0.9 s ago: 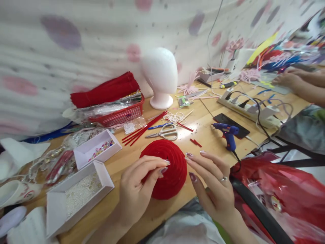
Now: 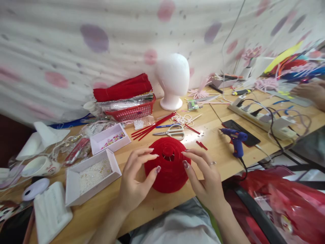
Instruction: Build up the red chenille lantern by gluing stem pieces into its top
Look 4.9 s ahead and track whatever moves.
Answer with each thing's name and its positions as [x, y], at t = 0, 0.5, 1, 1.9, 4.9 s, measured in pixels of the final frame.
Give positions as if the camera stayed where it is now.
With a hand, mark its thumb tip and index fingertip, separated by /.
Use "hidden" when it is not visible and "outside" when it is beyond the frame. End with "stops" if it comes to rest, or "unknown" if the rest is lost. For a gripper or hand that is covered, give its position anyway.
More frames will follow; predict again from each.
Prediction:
red chenille lantern: [168, 165] [169, 162] [171, 160] [170, 159] [167, 154]
left hand: [155, 166]/[156, 157] [173, 160]/[172, 147] [175, 160]/[174, 148] [169, 153]/[170, 145] [171, 196]/[158, 201]
right hand: [188, 164]/[183, 154] [176, 164]/[174, 154] [178, 163]/[176, 155] [176, 163]/[176, 153] [207, 156]/[203, 152]

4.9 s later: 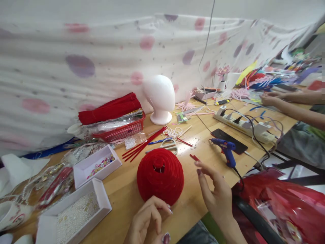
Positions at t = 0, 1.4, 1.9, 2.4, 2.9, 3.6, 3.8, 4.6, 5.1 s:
left hand: [169, 234]/[155, 243] [153, 176]/[152, 157] [156, 167]/[161, 163] [179, 180]/[184, 178] [152, 192]/[159, 190] [156, 184]/[152, 157] [160, 186]/[154, 155] [160, 184]/[156, 158] [161, 185]/[156, 161]
right hand: [201, 174]/[197, 171] [169, 174]/[165, 164] [174, 180]/[168, 169] [185, 205]/[177, 195] [195, 172]/[194, 177] [171, 168]/[166, 163] [170, 168]/[165, 164] [171, 165]/[164, 163] [170, 166]/[163, 161]

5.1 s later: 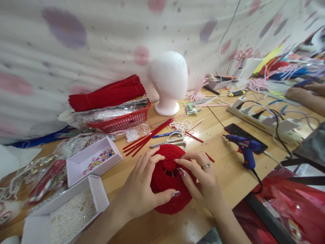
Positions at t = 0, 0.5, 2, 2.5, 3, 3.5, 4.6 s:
left hand: [170, 189]/[166, 160] [167, 186]/[169, 159] [172, 187]/[164, 159] [172, 188]/[163, 160] [173, 189]/[165, 160] [172, 190]/[164, 160] [169, 189]/[157, 166]
right hand: [183, 168]/[175, 161] [178, 172]/[174, 160] [184, 175]/[178, 166] [179, 169]/[174, 160] [181, 172]/[175, 162] [181, 173]/[175, 161] [202, 182]/[199, 184]

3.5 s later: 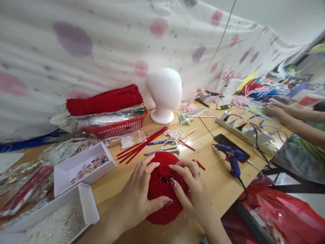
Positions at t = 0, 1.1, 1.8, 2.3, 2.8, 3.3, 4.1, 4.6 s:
short red chenille piece: [187, 146] [187, 146] [187, 146] [187, 146] [187, 145] [192, 142] [199, 138] [198, 139]
long red chenille stem: hidden hidden hidden hidden hidden hidden [150, 138] [151, 130]
left hand: [166, 197]/[159, 166] [164, 196]/[153, 172] [170, 191]/[168, 172] [158, 178]/[167, 169] [141, 195]/[137, 205] [132, 155]/[132, 154] [139, 158]/[136, 152] [141, 139]/[139, 139]
right hand: [175, 180]/[170, 168] [195, 188]/[192, 190] [211, 176]/[210, 178] [205, 174]/[203, 178] [190, 146]/[192, 143] [187, 144]/[191, 145] [194, 143]/[197, 156] [194, 143]/[198, 156]

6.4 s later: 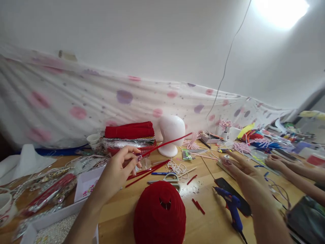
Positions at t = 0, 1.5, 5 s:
long red chenille stem: [164, 144] [212, 179] [184, 224]
left hand: [139, 156]/[138, 154] [133, 179]/[138, 159] outside
right hand: [222, 159]/[217, 154] [205, 165]/[211, 186] unknown

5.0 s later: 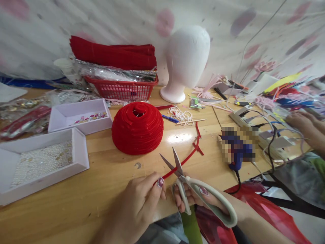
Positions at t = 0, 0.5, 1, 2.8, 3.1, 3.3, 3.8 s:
white-handled scissors: hidden hidden [182, 182] [182, 184] [182, 184] [182, 183] [199, 156]
long red chenille stem: [183, 163] [183, 159] [187, 163] [186, 160] [179, 160] [181, 161] [195, 139]
left hand: [159, 179]/[163, 198] [160, 180]/[165, 199] [161, 176]/[164, 200] [163, 179]/[169, 198] [162, 183]/[165, 203] [160, 181]/[162, 200] [125, 173]/[133, 178]

